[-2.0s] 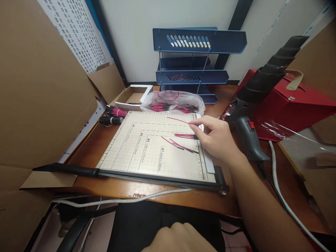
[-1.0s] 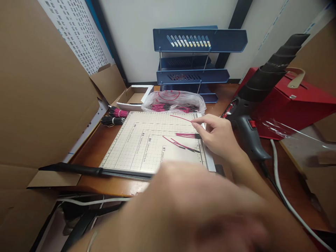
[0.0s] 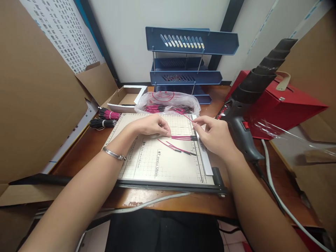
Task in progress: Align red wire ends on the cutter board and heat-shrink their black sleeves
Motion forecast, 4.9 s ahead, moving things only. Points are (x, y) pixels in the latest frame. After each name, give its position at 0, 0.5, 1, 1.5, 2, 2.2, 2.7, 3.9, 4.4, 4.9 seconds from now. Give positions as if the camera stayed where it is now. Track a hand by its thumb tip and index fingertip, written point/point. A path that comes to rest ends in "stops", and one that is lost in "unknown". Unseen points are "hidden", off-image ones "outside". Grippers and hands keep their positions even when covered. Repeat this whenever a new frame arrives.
red wire with black sleeve: (189, 119) (186, 121) (185, 124) (185, 124) (184, 128) (184, 129) (184, 136) (184, 140) stops
left hand: (171, 136)/(168, 137) (173, 135)/(169, 132) (176, 124)/(176, 126) (179, 124)/(179, 126) (177, 128)/(177, 134) (177, 129)/(177, 135) (174, 123)/(169, 130) (175, 136)/(175, 136) (180, 142)/(175, 137) (179, 140)/(176, 137)
right hand: (194, 125)/(192, 123) (194, 126)/(192, 126) (194, 127)/(190, 128) (193, 126)/(191, 128) (194, 129)/(193, 133) (193, 129)/(193, 133) (193, 135)/(191, 138) (191, 140)/(193, 140) (195, 134)/(193, 136) (194, 137)/(191, 136)

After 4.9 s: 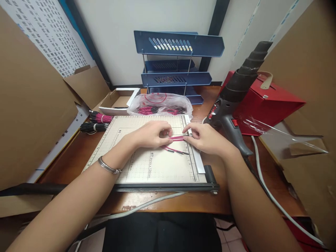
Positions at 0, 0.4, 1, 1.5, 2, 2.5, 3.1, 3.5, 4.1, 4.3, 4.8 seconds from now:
red wire with black sleeve: (175, 150) (175, 150) (175, 150) (175, 150) (175, 147) (177, 136) (177, 129) (177, 129) (177, 134) stops
left hand: (172, 140)/(169, 138) (173, 141)/(169, 138) (171, 139)/(169, 137) (172, 139)/(169, 137) (173, 137)/(169, 139) (172, 138)/(171, 141) (172, 130)/(174, 132) (173, 130)/(174, 132) (174, 133)/(175, 136) (175, 134)/(175, 137) (171, 134)/(172, 136)
right hand: (186, 137)/(184, 136) (186, 135)/(185, 136) (186, 136)/(185, 137) (185, 137)/(186, 138) (188, 148)/(186, 151) (186, 137)/(185, 140) (184, 132)/(181, 133) (183, 131)/(182, 134) (182, 135)/(181, 140) (183, 135)/(182, 141) (185, 135)/(185, 140)

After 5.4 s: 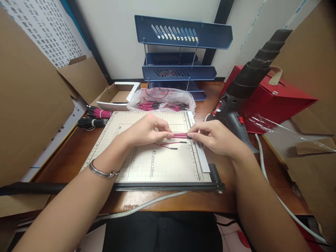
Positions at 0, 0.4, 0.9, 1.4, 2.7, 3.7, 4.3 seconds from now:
red wire with black sleeve: (174, 142) (176, 142) (177, 141) (177, 142) (181, 125) (180, 127) (177, 131)
left hand: (172, 135)/(171, 139) (170, 136)/(169, 138) (169, 139)/(169, 141) (171, 139)/(168, 139) (174, 126)/(173, 131) (174, 127)/(174, 131) (174, 128)/(165, 138)
right hand: (190, 134)/(190, 139) (189, 140)/(188, 141) (192, 140)/(191, 142) (188, 139)/(186, 139) (191, 127)/(186, 127) (187, 132)/(186, 133) (184, 135)/(181, 140)

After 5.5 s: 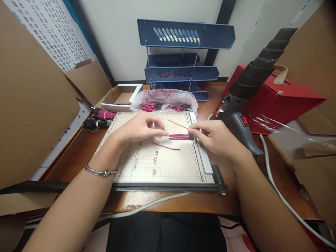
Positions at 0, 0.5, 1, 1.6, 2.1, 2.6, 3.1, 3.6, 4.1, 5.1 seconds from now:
red wire with black sleeve: (181, 126) (180, 126) (180, 128) (180, 139) (180, 141) (179, 141) (181, 142) (180, 140) (182, 136) (182, 136)
red wire with black sleeve: (166, 147) (166, 147) (166, 147) (166, 147) (166, 147) (166, 147) (166, 147) (166, 147) (174, 148) (178, 128)
left hand: (169, 133)/(164, 134) (172, 123)/(173, 126) (171, 125)/(172, 131) (169, 134)/(168, 137) (172, 136)/(171, 138) (173, 137)/(171, 142) (172, 143)/(170, 144) (171, 137)/(168, 138) (175, 148)/(173, 150) (177, 128)/(178, 131)
right hand: (190, 131)/(188, 137) (189, 131)/(187, 132) (189, 131)/(188, 135) (192, 140)/(193, 139) (193, 138)/(192, 140) (193, 136)/(193, 139) (192, 141)/(192, 141) (193, 139)/(194, 139) (188, 139)/(189, 139) (183, 132)/(180, 130)

